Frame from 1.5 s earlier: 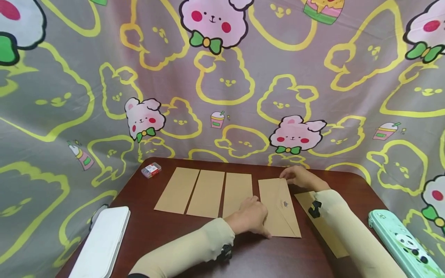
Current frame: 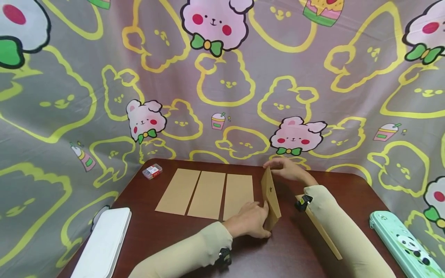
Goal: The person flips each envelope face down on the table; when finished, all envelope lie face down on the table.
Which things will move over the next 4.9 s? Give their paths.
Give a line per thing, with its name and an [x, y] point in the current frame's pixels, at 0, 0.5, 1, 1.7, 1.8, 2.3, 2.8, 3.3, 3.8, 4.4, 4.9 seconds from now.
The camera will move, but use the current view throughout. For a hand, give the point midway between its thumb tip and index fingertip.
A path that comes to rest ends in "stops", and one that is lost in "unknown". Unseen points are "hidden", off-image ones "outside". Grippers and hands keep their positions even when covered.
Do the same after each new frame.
left hand: [268, 219] [269, 210] [279, 211] [278, 213] [278, 213] [277, 213] [278, 212] [276, 212] [273, 214] [270, 221] [263, 224]
right hand: [267, 170] [266, 170] [266, 170] [265, 170] [265, 172] [263, 179] [262, 182] [269, 176] [278, 172] [283, 173] [280, 177]

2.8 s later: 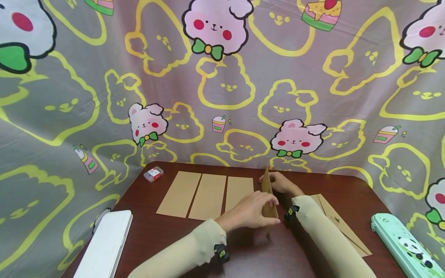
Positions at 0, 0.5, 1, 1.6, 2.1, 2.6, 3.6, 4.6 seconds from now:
brown paper envelope: [268, 197] [271, 196] [277, 196] [279, 200] [277, 203] [276, 204] [273, 204] [271, 202]
brown paper envelope: [337, 222] [337, 222] [337, 222] [337, 222] [337, 222] [337, 222] [337, 222] [342, 236]
left hand: [278, 214] [277, 214] [274, 216] [271, 223] [264, 227] [263, 229] [288, 234] [333, 271]
right hand: [263, 184] [269, 178] [279, 174] [284, 175] [281, 179] [278, 185] [301, 189] [318, 200]

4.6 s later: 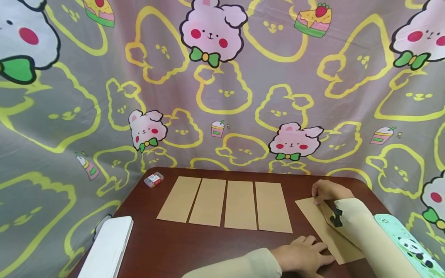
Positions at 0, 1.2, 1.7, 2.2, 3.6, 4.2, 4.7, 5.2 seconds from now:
brown paper envelope: [330, 229] [307, 217] [308, 216] [309, 217] [306, 209] [302, 206] stops
left hand: [334, 272] [301, 245] [303, 245] [302, 245] [306, 234] [304, 229] [305, 225] [315, 216]
right hand: [317, 202] [302, 194] [306, 195] [310, 190] [307, 180] [299, 175] stops

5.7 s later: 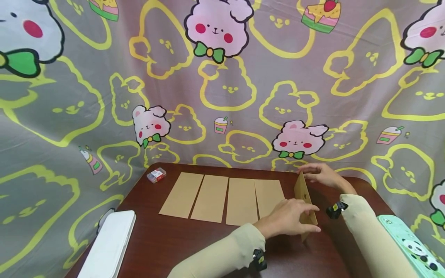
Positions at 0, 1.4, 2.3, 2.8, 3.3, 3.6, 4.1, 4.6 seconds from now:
left hand: [320, 221] [319, 222] [317, 223] [314, 225] [312, 226] [303, 227] [299, 226] [298, 229]
right hand: [301, 173] [295, 188] [301, 183] [305, 180] [310, 180] [310, 180] [307, 185] [306, 189]

